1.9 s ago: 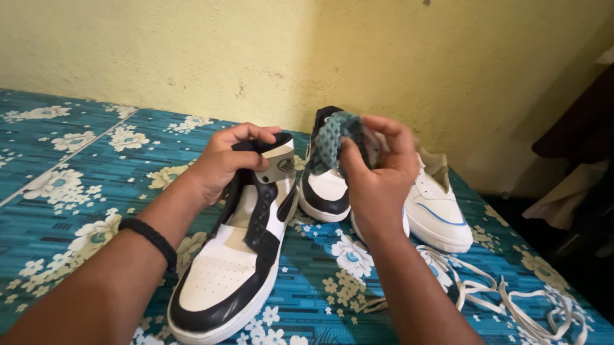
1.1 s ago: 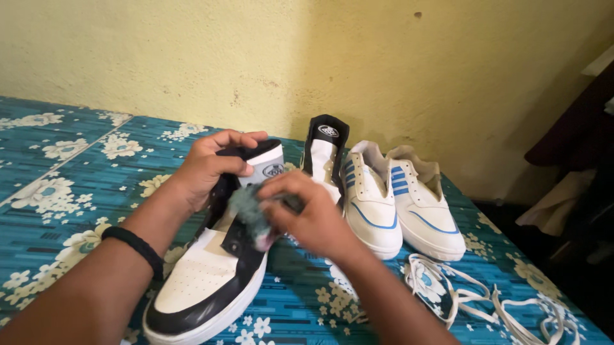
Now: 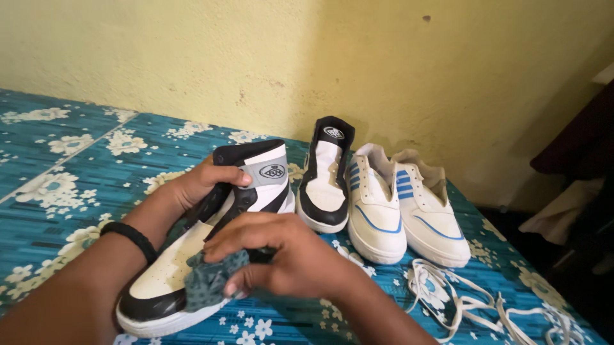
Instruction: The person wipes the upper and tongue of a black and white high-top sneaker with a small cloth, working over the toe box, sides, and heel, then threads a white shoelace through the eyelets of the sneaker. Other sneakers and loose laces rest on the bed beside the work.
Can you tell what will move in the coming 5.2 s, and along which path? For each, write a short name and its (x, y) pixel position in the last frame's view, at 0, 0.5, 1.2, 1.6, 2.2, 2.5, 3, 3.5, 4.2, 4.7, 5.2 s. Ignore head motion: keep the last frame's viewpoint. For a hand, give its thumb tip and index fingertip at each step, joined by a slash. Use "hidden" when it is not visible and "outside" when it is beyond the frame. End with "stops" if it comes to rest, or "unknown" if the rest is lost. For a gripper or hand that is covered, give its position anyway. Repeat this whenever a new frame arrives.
black and white high-top sneaker: (211, 235) (210, 231) (211, 234) (212, 234) (219, 240) (216, 236) (216, 236) (218, 240) (223, 242) (219, 244) (220, 225)
small teal patterned cloth: (215, 276) (213, 272) (253, 217) (254, 214) (260, 223) (259, 214) (254, 220) (253, 229) (283, 204) (293, 194) (292, 181)
left hand: (245, 179)/(271, 159) (242, 175)/(265, 155) (242, 175)/(263, 158) (244, 174)/(265, 158) (251, 183)/(272, 167) (245, 177)/(268, 161) (246, 178)/(267, 168) (248, 184)/(271, 166) (268, 213)/(281, 168) (266, 224)/(284, 156) (251, 231)/(244, 186)
right hand: (235, 293)/(218, 260) (238, 290)/(224, 271) (273, 229)/(270, 215) (277, 222)/(270, 214) (282, 231)/(269, 224) (265, 235)/(270, 219) (264, 236)/(259, 208) (260, 244)/(246, 221) (275, 227)/(274, 159) (286, 209)/(298, 177) (283, 187)/(301, 171)

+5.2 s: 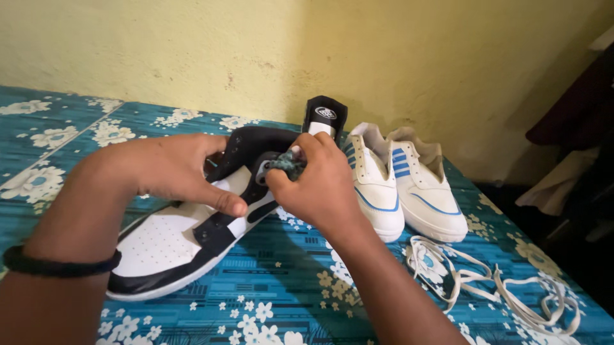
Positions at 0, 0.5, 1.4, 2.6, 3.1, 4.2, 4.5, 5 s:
black and white high-top sneaker: (216, 213) (226, 198) (240, 185) (236, 177) stops
small teal patterned cloth: (286, 165) (285, 166) (278, 143) (224, 186) (231, 185) (278, 164) (240, 179) (233, 192)
left hand: (247, 217)/(238, 172) (221, 222)/(234, 161) (224, 189)/(244, 164) (221, 178)/(236, 168) (219, 178)/(235, 166) (224, 178)/(242, 156) stops
right hand: (277, 171)/(295, 154) (275, 173)/(284, 158) (287, 151)/(287, 130) (234, 210)/(230, 191) (237, 212)/(233, 191) (275, 178)/(281, 158) (251, 198)/(251, 177) (236, 210)/(237, 188)

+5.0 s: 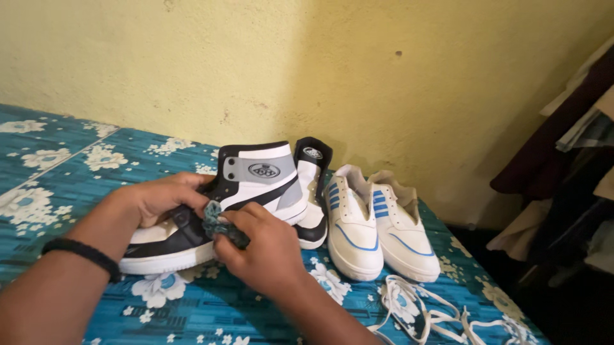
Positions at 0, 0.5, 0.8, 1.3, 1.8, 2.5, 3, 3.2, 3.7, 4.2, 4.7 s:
black and white high-top sneaker: (224, 206) (228, 215) (227, 213) (236, 222) (234, 223) (232, 217) (229, 214) (228, 210) (228, 209) (226, 222) (214, 212)
small teal patterned cloth: (219, 222) (300, 194) (288, 218) (281, 211) (275, 232) (264, 238) (238, 225) (228, 237) (225, 238) (263, 203) (234, 221)
left hand: (211, 207)/(229, 189) (202, 231)/(236, 202) (203, 228)/(231, 195) (252, 198)/(250, 199) (272, 204)/(237, 206) (265, 192)/(237, 201) (258, 184)/(232, 193) (257, 181)/(234, 191) (254, 182)/(234, 192) (234, 187)/(227, 200) (211, 149)/(201, 143)
right hand: (220, 241)/(223, 219) (298, 203)/(304, 198) (288, 225)/(290, 214) (281, 213)/(285, 207) (276, 242)/(287, 228) (271, 253)/(275, 237) (249, 243)/(261, 229) (240, 254)/(247, 247) (235, 251)/(245, 247) (266, 198)/(279, 197) (240, 227)/(228, 208)

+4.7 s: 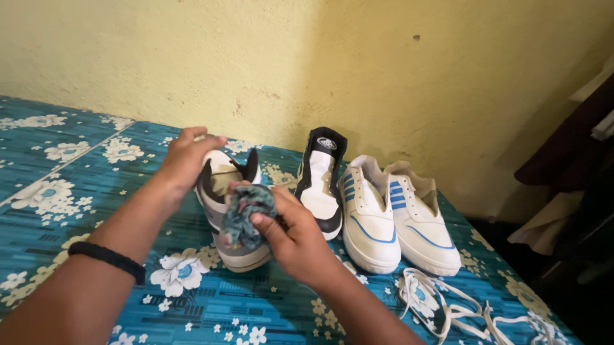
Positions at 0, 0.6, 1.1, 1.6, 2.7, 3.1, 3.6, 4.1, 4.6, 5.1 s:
black and white high-top sneaker: (228, 203) (224, 201) (206, 201) (211, 206) (217, 216) (219, 227) (215, 224) (218, 222) stops
small teal patterned cloth: (248, 213) (234, 226) (218, 229) (219, 232) (206, 265) (247, 215) (221, 231) (223, 234) (268, 180) (262, 184)
left hand: (224, 141)/(214, 135) (198, 182)/(233, 162) (186, 161)/(187, 177) (197, 178)/(202, 189) (202, 170)/(212, 196) (206, 169)/(218, 197) (207, 168)/(216, 198) (208, 170)/(218, 195) (209, 167)/(220, 191) (211, 171)/(220, 192)
right hand: (254, 218)/(241, 199) (244, 226)/(244, 209) (229, 244)/(226, 223) (230, 234)/(230, 217) (237, 262)/(220, 248) (271, 218)/(262, 204) (238, 243)/(233, 225) (249, 240)/(243, 227) (271, 191)/(273, 178) (265, 194)/(272, 191)

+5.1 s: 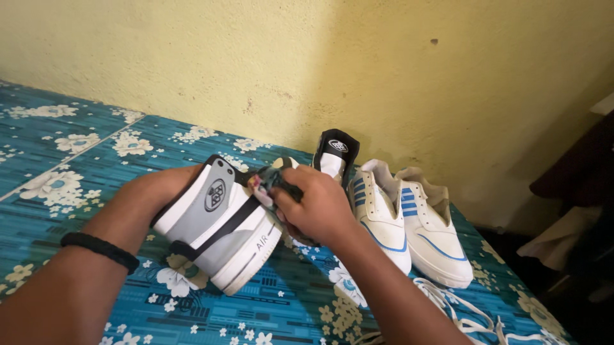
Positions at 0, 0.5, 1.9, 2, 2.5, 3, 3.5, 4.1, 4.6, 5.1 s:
black and white high-top sneaker: (226, 222) (226, 205) (223, 204) (224, 204) (222, 207) (223, 216) (222, 217) (221, 218) (222, 214) (228, 210)
small teal patterned cloth: (271, 184) (209, 263) (226, 235) (230, 237) (211, 257) (242, 208) (265, 195) (255, 188) (224, 231) (206, 252)
right hand: (273, 195)/(280, 192) (231, 252)/(233, 246) (206, 274)/(225, 229) (209, 271)/(230, 233) (217, 277)/(218, 258) (241, 222)/(247, 210) (262, 209)/(270, 190) (258, 210)/(261, 190) (247, 228)/(245, 213) (230, 262)/(224, 244)

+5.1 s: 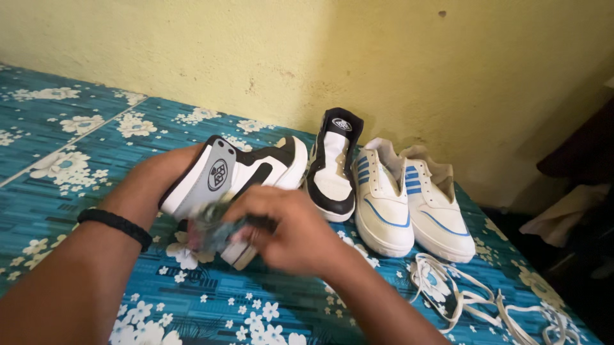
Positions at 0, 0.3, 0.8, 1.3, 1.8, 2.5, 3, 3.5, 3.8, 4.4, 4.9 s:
black and white high-top sneaker: (233, 192) (238, 200) (238, 199) (245, 204) (239, 179) (242, 161) (217, 207) (223, 212) (222, 209) (232, 220) (231, 238)
small teal patterned cloth: (213, 228) (266, 170) (238, 212) (282, 180) (290, 300) (274, 315) stops
white shoelace: hidden hidden hidden hidden (290, 207) (290, 207) (290, 207) (290, 207) (279, 183) (295, 200) (285, 204)
left hand: (219, 151)/(229, 169) (228, 148)/(239, 166) (229, 147)/(240, 162) (238, 172)/(238, 176) (219, 146)/(232, 146) (228, 120)/(219, 114) (230, 140)/(225, 143) (257, 144)/(263, 133) (238, 145)/(235, 127) (238, 151)/(238, 131) (280, 180)/(270, 167)
right hand: (237, 239)/(230, 221) (276, 188)/(281, 170) (260, 225)/(258, 212) (284, 197)/(295, 192) (300, 303)/(300, 289) (342, 153)/(352, 176) (251, 218)/(252, 202) (272, 218)/(267, 181) (268, 225)/(256, 206) (351, 155)/(343, 147) (299, 184)/(291, 180)

